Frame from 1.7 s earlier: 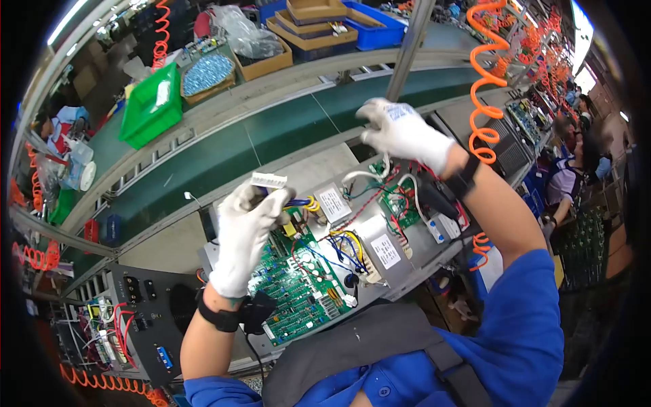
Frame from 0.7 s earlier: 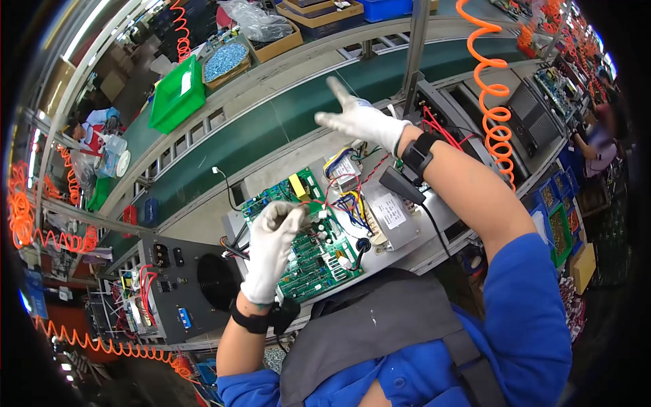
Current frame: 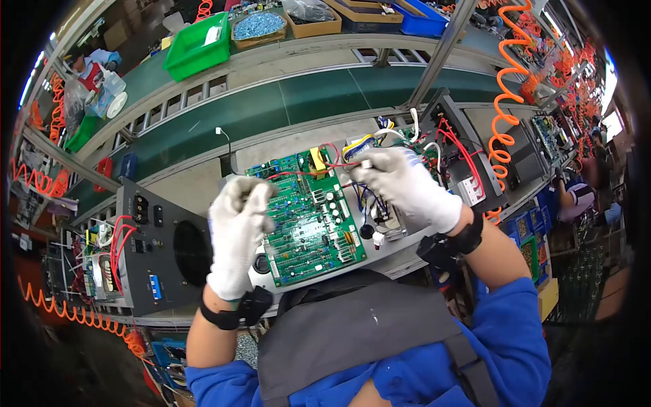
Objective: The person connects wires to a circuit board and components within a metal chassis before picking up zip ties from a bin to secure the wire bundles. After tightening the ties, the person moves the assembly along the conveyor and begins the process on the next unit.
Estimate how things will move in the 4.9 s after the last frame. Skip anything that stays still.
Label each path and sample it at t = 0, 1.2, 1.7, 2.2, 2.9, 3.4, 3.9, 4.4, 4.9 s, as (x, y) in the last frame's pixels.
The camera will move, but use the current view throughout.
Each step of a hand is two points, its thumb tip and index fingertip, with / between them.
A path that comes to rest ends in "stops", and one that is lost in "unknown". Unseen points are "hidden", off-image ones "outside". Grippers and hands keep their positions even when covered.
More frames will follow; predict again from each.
red and black twisted wire: (310, 172) (382, 246) (377, 236) (377, 237) (309, 232) (337, 225) (368, 124) (380, 149) (386, 165)
long yellow and blue wire bundle: (377, 191) (377, 191) (377, 191) (377, 191) (353, 184) (403, 225) (433, 240) (461, 166) (432, 180)
left hand: (267, 190)/(273, 198) (357, 291)/(363, 265) (343, 279)/(346, 262) (343, 277)/(347, 262) (305, 256)/(315, 253) (286, 268)/(292, 238) (339, 132)/(349, 134) (413, 162)/(421, 147) (415, 260)/(433, 242)
right hand: (352, 173)/(349, 176) (336, 191)/(344, 192) (347, 191)/(352, 190) (336, 190)/(351, 187) (359, 190)/(352, 171) (423, 284)/(415, 272) (466, 284)/(452, 262) (457, 125)/(438, 123) (445, 116)/(439, 123)

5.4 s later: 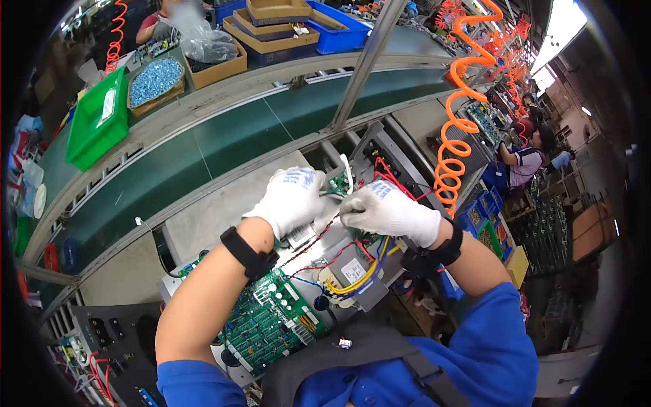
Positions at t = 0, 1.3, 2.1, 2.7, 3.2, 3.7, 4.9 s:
red and black twisted wire: (310, 244) (316, 248) (314, 239) (314, 239) (313, 241) (312, 243) (323, 289)
left hand: (325, 205)/(314, 193) (303, 181)/(302, 174) (297, 183)/(296, 180) (298, 184)/(297, 182) (296, 183)/(296, 183) (295, 183)/(297, 180) (271, 303)/(269, 278)
right hand: (347, 218)/(347, 215) (343, 192)/(341, 177) (338, 183)/(341, 176) (337, 185)/(335, 177) (336, 185)/(336, 178) (334, 184)/(337, 176) (342, 305)/(328, 306)

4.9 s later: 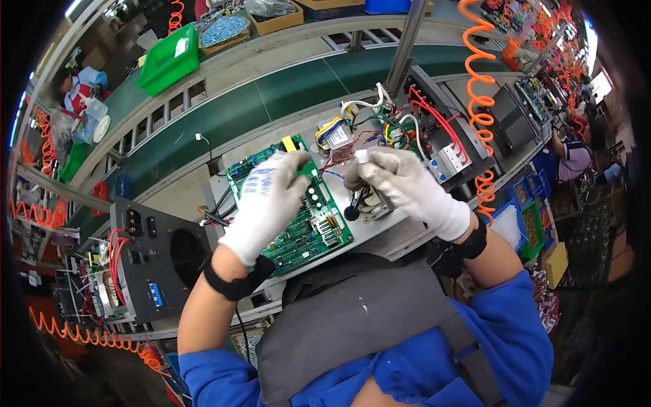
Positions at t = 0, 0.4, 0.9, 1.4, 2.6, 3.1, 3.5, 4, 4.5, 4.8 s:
multicolored twisted wire harness: hidden hidden hidden hidden hidden hidden hidden (551, 229) (361, 295) (339, 300)
left hand: (298, 174)/(302, 153) (328, 186)/(328, 172) (286, 167)/(289, 154) (219, 242)/(217, 228) unknown
right hand: (359, 166)/(348, 175) (327, 148)/(326, 150) (296, 164)/(295, 173) (319, 168)/(325, 165) unknown

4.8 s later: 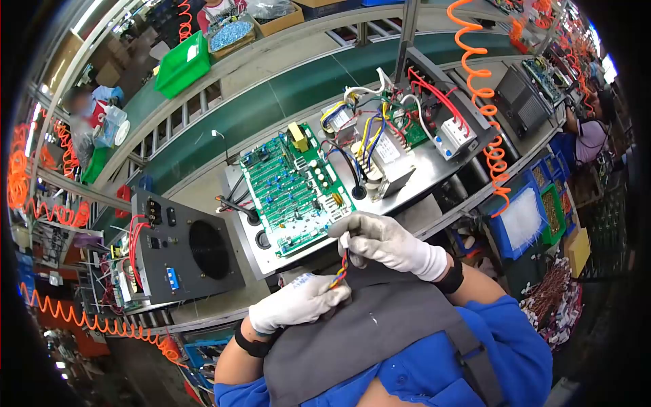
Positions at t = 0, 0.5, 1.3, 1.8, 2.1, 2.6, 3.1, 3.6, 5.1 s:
multicolored twisted wire harness: (341, 271) (327, 246) (308, 211) hidden hidden hidden hidden (315, 220) (331, 145)
left hand: (350, 294)/(341, 303) (368, 266)/(366, 255) (357, 205)/(353, 205) (355, 208)/(351, 205) (356, 204)/(356, 199) (356, 202)/(357, 195) (355, 197)/(354, 196) (328, 269)/(301, 272) (342, 165)/(339, 168)
right hand: (348, 240)/(336, 236) (377, 253)/(383, 253) (369, 233)/(361, 220) (373, 228)/(365, 219) (372, 231)/(363, 216) (368, 215)/(360, 203) (368, 224)/(362, 222) (368, 221)/(367, 221) (378, 111)/(359, 107)

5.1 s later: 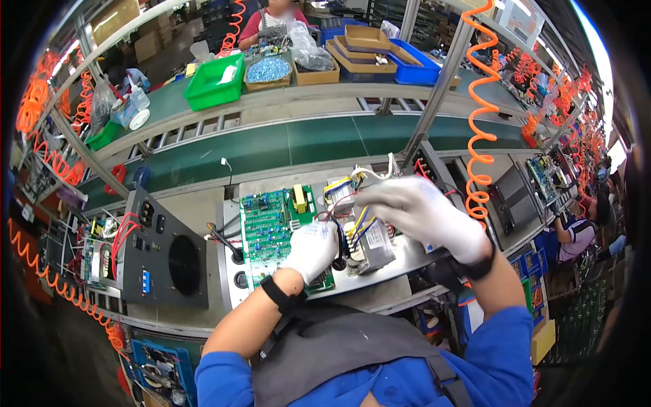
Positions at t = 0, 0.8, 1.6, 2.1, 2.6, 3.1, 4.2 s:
multicolored twisted wire harness: (328, 216) (313, 205) (330, 220) stops
thin black wire with white connector: (230, 180) (230, 180) (230, 180) (230, 180) (230, 180) (230, 180) (235, 208)
black sleeved cables with connectors: (224, 236) (224, 236) (224, 236) (224, 236) (224, 236) (234, 244) (227, 248)
left hand: (332, 237)/(329, 239) (276, 225)/(279, 206) (216, 258)/(199, 234) (230, 273)/(216, 252) (231, 272)/(223, 253) (222, 252)/(214, 254) (237, 213)/(229, 218)
right hand: (377, 211)/(362, 203) (305, 184)/(308, 178) (317, 204)/(329, 202) (311, 203)/(325, 204) (313, 205)/(322, 205) (346, 216)/(345, 190) (476, 194)/(481, 183)

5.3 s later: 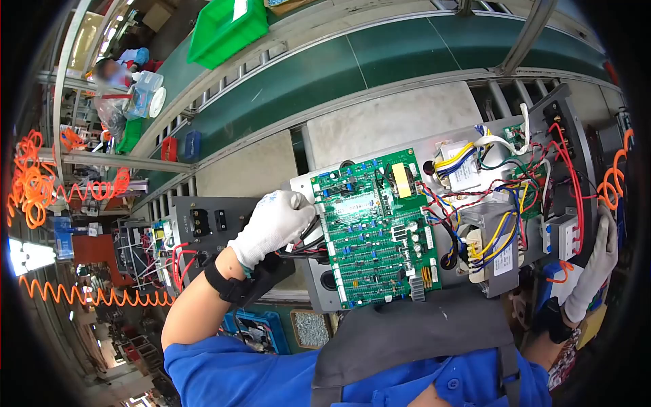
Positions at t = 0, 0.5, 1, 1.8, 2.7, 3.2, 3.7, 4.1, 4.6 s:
black sleeved cables with connectors: (305, 247) (305, 247) (302, 250) (293, 182) (278, 193) (285, 203) (282, 200) (279, 198) (303, 206)
left hand: (309, 211)/(305, 223) (315, 210)/(307, 219) (283, 236)/(278, 225) (264, 177)/(262, 171) (248, 172)/(250, 165) (275, 188)/(282, 181) (264, 196)/(275, 189) (276, 203)/(286, 203) (307, 188)/(300, 204)
right hand: (606, 225)/(604, 207) (605, 225)/(604, 205) (603, 213)/(602, 201) (604, 214)/(604, 202) (311, 233)/(290, 206) (266, 182)/(272, 179) (251, 189)/(268, 185) (278, 205)/(297, 182) unknown

